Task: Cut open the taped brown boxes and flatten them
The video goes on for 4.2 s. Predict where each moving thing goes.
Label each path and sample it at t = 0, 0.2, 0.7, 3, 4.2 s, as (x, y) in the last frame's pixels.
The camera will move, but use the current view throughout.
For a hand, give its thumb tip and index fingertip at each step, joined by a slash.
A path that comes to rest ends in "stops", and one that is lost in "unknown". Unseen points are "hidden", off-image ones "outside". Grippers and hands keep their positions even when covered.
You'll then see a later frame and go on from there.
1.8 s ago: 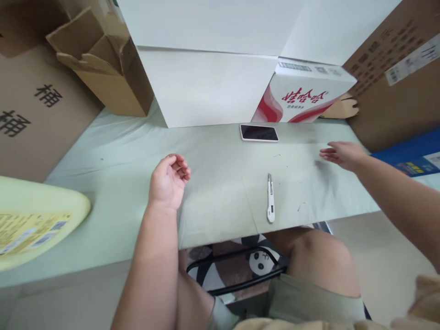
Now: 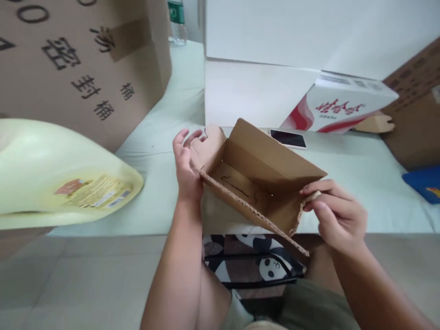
small brown cardboard box: (251, 183) (271, 180) (281, 182) (263, 180) hidden
white utility knife: (297, 202) (297, 202) (297, 202) (297, 202) (315, 183)
left hand: (183, 142)/(190, 136) (231, 149)/(239, 146) (261, 149)/(265, 155) (257, 156)/(240, 133) unknown
right hand: (307, 197)/(302, 211) (311, 203)/(313, 207) (320, 196)/(316, 186) (301, 221)/(297, 209) (316, 194)/(308, 185)

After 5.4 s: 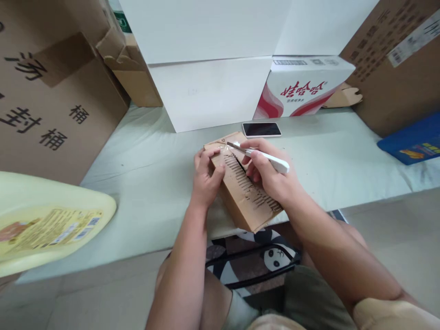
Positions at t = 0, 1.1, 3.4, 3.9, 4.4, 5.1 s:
small brown cardboard box: (241, 188) (240, 186) hidden (224, 193) (246, 182) (263, 205)
white utility knife: (261, 157) (260, 157) (295, 182) (288, 174) stops
right hand: (248, 149)/(237, 151) (244, 150)/(237, 153) (296, 191)/(289, 173) (283, 206)/(259, 193) (300, 195)/(275, 164) (299, 213)/(288, 193)

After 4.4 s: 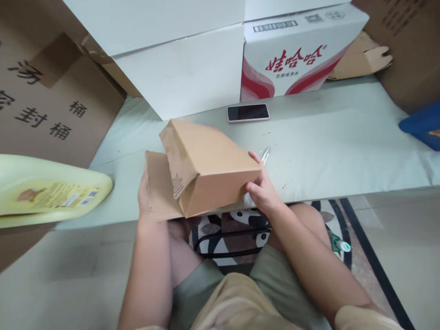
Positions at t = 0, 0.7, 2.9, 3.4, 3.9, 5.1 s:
small brown cardboard box: (205, 170) (217, 192) (222, 208) (218, 206) (210, 215) (250, 234)
left hand: (148, 161)/(161, 160) (187, 215)/(186, 215) unknown
right hand: (246, 184)/(247, 152) (253, 202)/(252, 181) (270, 187)/(272, 188) (273, 184)/(273, 177) (280, 181)/(272, 182) (332, 197)/(295, 185)

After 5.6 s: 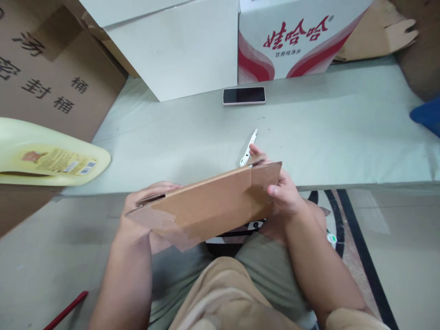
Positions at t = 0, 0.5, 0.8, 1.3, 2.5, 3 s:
small brown cardboard box: (210, 205) (211, 199) (219, 187) (141, 113) (243, 127) (247, 125)
left hand: (169, 201)/(169, 193) (174, 184)/(171, 179) (186, 193)/(188, 182) (106, 154)/(119, 152) outside/(247, 301) outside/(272, 314)
right hand: (266, 189)/(250, 174) (253, 170)/(259, 149) (256, 164)/(264, 150) (261, 158)/(262, 153) (269, 155)/(266, 158) (268, 156)/(264, 158)

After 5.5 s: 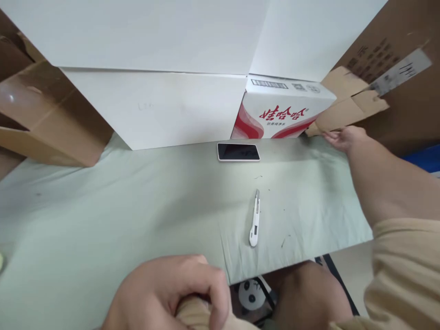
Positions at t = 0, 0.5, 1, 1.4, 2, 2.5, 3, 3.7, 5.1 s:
small brown cardboard box: (344, 103) (330, 125) stops
small brown cardboard box: (52, 115) (52, 115) (52, 115) (48, 112) (182, 201) (188, 197) (195, 200) (198, 210) (207, 202)
right hand: (353, 113)/(334, 117) (301, 127)/(300, 127) (132, 160)/(122, 162) (25, 168)/(16, 157) (213, 254)/(229, 279) (243, 243)/(259, 261) (254, 243)/(267, 234) (251, 224)/(247, 200) (259, 251)/(239, 237)

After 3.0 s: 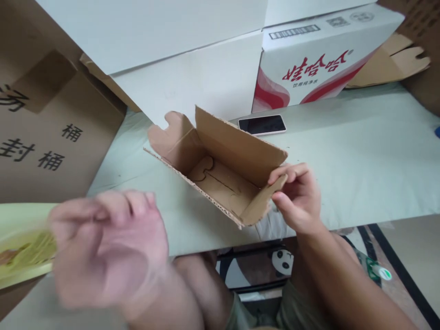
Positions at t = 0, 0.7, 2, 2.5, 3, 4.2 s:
small brown cardboard box: (220, 170) (225, 181) (232, 174) (231, 195) (233, 194) (259, 200)
white utility knife: (283, 192) (283, 192) (283, 192) (283, 192) (283, 192) (356, 155)
right hand: (271, 193)/(287, 189) (272, 184)/(267, 163) (278, 201)/(260, 193) (265, 209)/(260, 205) (272, 204)/(262, 204) (315, 167)/(325, 150)

